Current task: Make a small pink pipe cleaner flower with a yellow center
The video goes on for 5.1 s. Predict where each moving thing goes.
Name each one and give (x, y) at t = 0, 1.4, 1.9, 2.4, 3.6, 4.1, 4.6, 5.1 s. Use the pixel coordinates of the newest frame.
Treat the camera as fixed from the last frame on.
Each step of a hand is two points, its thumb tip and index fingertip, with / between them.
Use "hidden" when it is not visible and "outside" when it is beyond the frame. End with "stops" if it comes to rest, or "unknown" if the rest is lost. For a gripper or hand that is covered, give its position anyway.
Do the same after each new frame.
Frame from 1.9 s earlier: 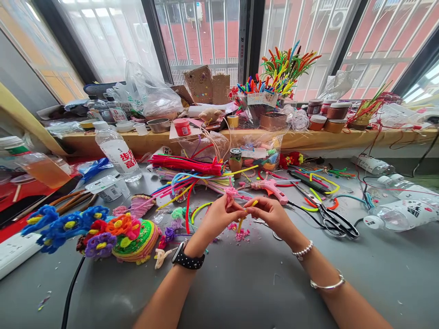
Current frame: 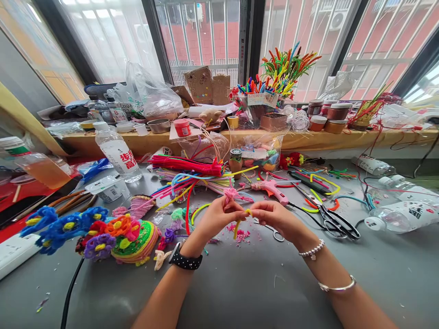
small pink pipe cleaner flower: (230, 195) (233, 198) (234, 198) (235, 200) (236, 200) (234, 199) (216, 191) (214, 190)
short yellow pipe cleaner: (239, 221) (245, 226) (248, 234) (248, 230) (252, 235) (252, 222) (234, 201) (232, 201)
left hand: (250, 215)/(243, 215) (251, 218)/(243, 221) (253, 220)/(230, 214) (255, 224)/(234, 217) (258, 227)/(237, 218) (256, 221)/(237, 219) (237, 203)/(220, 204) (236, 201)/(229, 204)
right hand: (250, 214)/(250, 218) (248, 212)/(249, 215) (249, 213)/(247, 218) (251, 211)/(249, 219) (256, 214)/(254, 221) (257, 203)/(256, 209) (330, 210)/(327, 213) (328, 222)/(332, 221)

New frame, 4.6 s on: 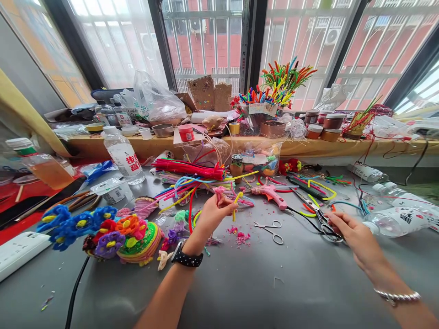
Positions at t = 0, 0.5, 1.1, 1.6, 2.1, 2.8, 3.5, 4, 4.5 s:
short yellow pipe cleaner: (236, 203) (235, 203) (236, 202) (235, 201) (233, 197) (233, 193) (242, 203) (243, 204) (240, 206)
large black-handled scissors: (323, 219) (321, 218) (331, 218) (342, 219) (305, 219) (276, 231) (275, 230) (275, 230) (266, 236)
left hand: (239, 205)/(223, 206) (238, 203)/(231, 206) (237, 203)/(231, 205) (237, 202)/(231, 203) (235, 198)/(227, 201) (233, 197)/(225, 201) (243, 205)/(230, 208) (245, 206)/(234, 209) (242, 207)/(231, 209)
right hand: (326, 213)/(324, 216) (325, 226)/(329, 225) unknown

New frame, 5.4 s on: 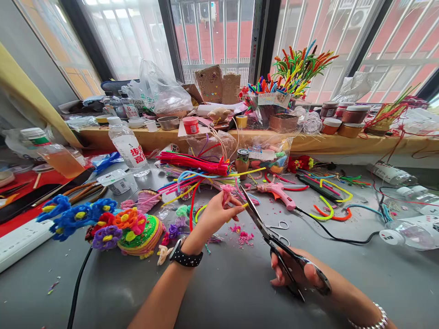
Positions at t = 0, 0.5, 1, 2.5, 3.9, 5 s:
large black-handled scissors: (271, 239) (270, 242) (269, 244) (266, 247) (272, 239) (271, 237)
right hand: (311, 272)/(274, 267) (304, 277)/(275, 270) (278, 266)/(279, 275) (269, 265)/(283, 278) (285, 260)/(285, 273) (310, 254)/(288, 274)

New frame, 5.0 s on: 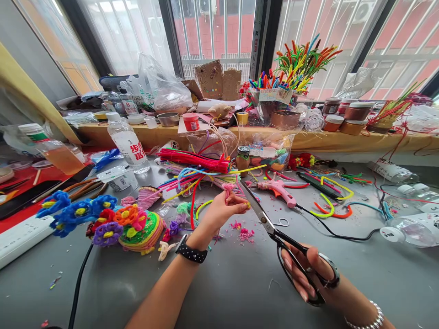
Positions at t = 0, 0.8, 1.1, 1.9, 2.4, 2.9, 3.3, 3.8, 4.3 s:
large black-handled scissors: (274, 233) (297, 218) (291, 229) (328, 213) (331, 221) stops
left hand: (251, 207)/(234, 203) (249, 204)/(229, 201) (249, 203)/(230, 200) (247, 200)/(234, 200) (245, 200)/(233, 199) (244, 196)/(234, 199) (244, 198)/(233, 200) (247, 202)/(228, 202) (247, 204)/(237, 204)
right hand: (311, 250)/(288, 270) (325, 243)/(302, 246) (311, 254)/(294, 254) (329, 223)/(336, 224) (304, 226)/(302, 220) (286, 236)/(285, 229) (286, 235)/(284, 231) (291, 238)/(289, 235) (273, 224)/(276, 225)

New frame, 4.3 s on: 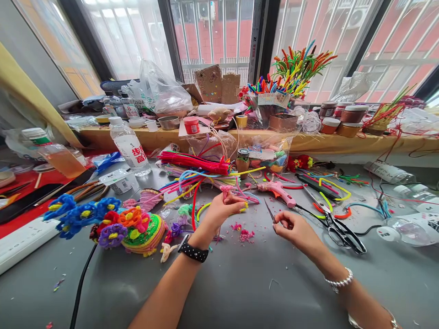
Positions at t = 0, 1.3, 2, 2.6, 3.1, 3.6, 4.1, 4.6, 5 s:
small pink pipe cleaner flower: (226, 191) (235, 197) (235, 196) (226, 190) (227, 191) (228, 191) (229, 191) (231, 191) (232, 193)
short yellow pipe cleaner: (246, 206) hidden (253, 216) (249, 204) (251, 204) (250, 205) (249, 206) stops
small silver scissors: (274, 218) (260, 211) (265, 210) (254, 221) stops
left hand: (248, 206)/(238, 205) (253, 220)/(247, 218) (253, 217)/(247, 217) (250, 205)/(231, 205) (251, 206)/(234, 206) (252, 207)/(234, 207) (251, 206)/(241, 206) (251, 206)/(244, 208) (252, 208)/(245, 210)
right hand: (273, 225)/(275, 226) (251, 220)/(256, 228) (257, 216)/(260, 222) (254, 230)/(250, 239) (247, 231)/(252, 241) (247, 228)/(257, 241) (244, 228)/(260, 242) (245, 230)/(259, 243) (246, 231)/(259, 245)

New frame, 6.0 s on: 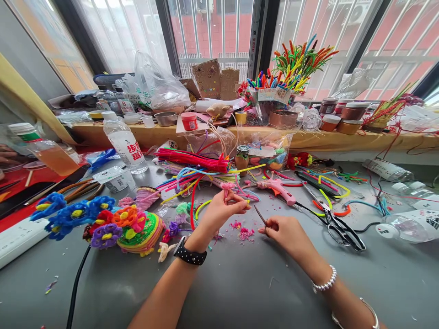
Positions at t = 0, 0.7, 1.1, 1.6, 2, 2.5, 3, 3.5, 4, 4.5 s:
small pink pipe cleaner flower: (227, 189) (241, 197) (240, 197) (237, 195) (242, 198) (248, 198) (254, 206) (255, 211) (256, 213) (258, 215)
short yellow pipe cleaner: (248, 204) (258, 222) (258, 221) (254, 216) (257, 223) (263, 211) (265, 209) (266, 208) (266, 210) hidden
small silver scissors: (264, 221) (260, 229) stops
left hand: (252, 203)/(243, 204) (262, 221)/(256, 224) (262, 220)/(255, 221) (259, 217)/(250, 217) (261, 222)/(255, 224) (265, 215)/(259, 207) (260, 213)/(260, 209) (255, 214)/(262, 209) (257, 214)/(259, 213) (258, 213)/(260, 216)
right hand: (262, 227)/(265, 234) (261, 219)/(257, 223) (260, 219)/(257, 222) (259, 222)/(252, 223) (260, 220)/(256, 224) (267, 211)/(265, 216) stops

